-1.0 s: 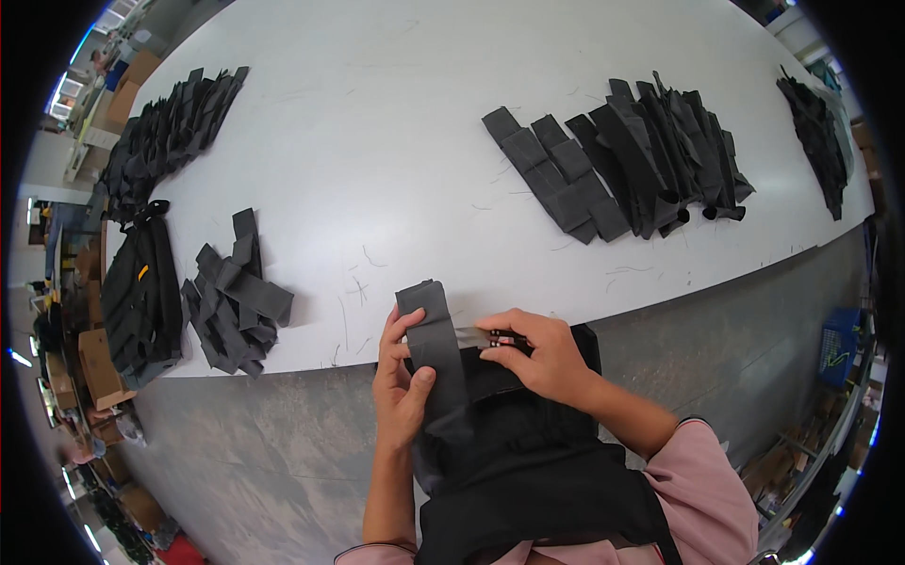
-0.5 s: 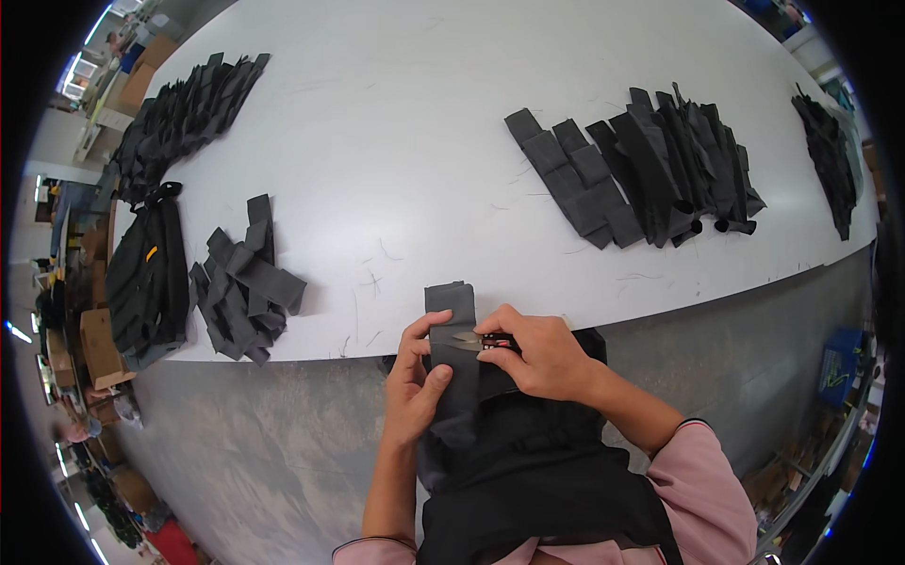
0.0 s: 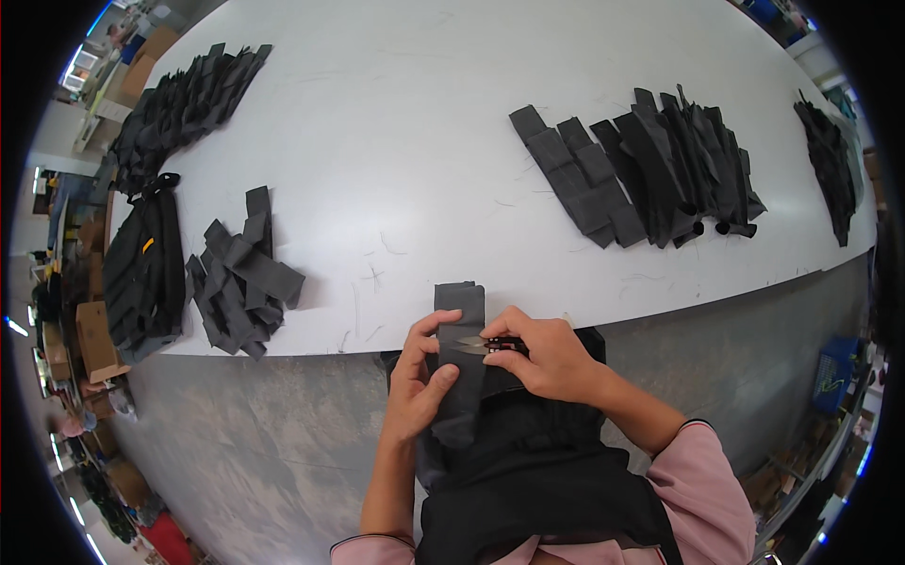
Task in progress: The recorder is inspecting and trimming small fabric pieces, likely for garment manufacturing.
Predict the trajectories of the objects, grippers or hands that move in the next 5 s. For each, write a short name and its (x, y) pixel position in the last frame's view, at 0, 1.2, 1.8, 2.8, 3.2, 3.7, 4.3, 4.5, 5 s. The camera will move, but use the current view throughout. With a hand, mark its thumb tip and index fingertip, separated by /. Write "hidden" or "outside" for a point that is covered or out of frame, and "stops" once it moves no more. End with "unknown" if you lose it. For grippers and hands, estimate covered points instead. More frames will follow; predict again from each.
dark gray fabric strip: (460, 353) (464, 328) (464, 331) (466, 332) (469, 334) (470, 331) (478, 343) (461, 335) (458, 349)
black thread snips with orange cord: (493, 345) (497, 298) (508, 327) (491, 333) (489, 334) (500, 333) (497, 293) (499, 295) (508, 351)
left hand: (457, 367)/(453, 355) (453, 337)/(448, 316) (457, 327)/(448, 339) (469, 336)/(463, 337) (473, 340)/(466, 339) (477, 336)/(470, 333) (452, 330)/(468, 333) (445, 313)/(460, 318) (438, 318)/(445, 325)
right hand: (491, 356)/(493, 336) (475, 305)/(480, 323) (504, 337)/(511, 311) (494, 339)/(487, 318) (494, 341)/(487, 319) (501, 335)/(498, 316) (470, 307)/(480, 308) (475, 308)/(479, 298) (502, 363)/(500, 338)

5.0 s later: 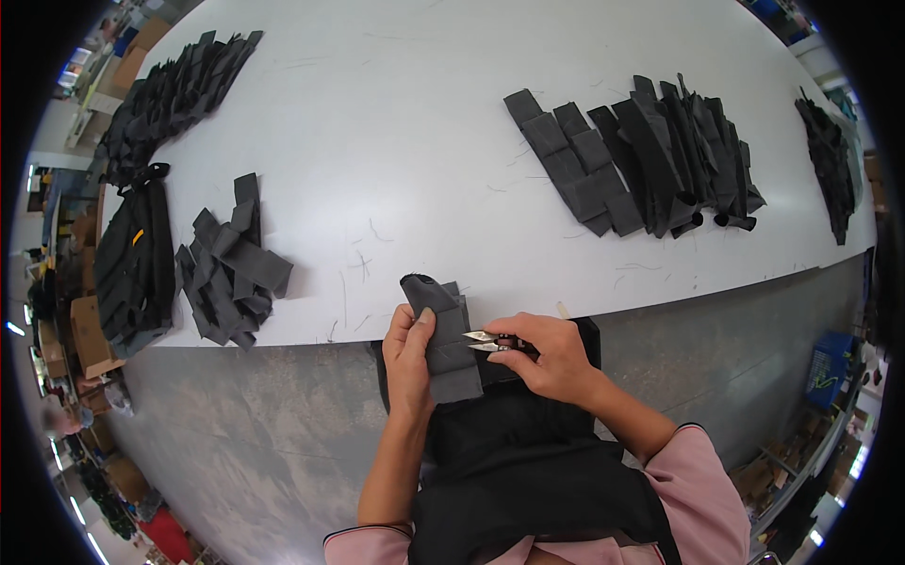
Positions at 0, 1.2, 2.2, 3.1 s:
dark gray fabric strip: (447, 339) (454, 344) (462, 349) (462, 350)
black thread snips with orange cord: (499, 342) (498, 350) (496, 359) (489, 362)
right hand: (492, 354)/(490, 328) (495, 355)/(495, 334) (503, 369)/(496, 348) (496, 373)/(492, 353)

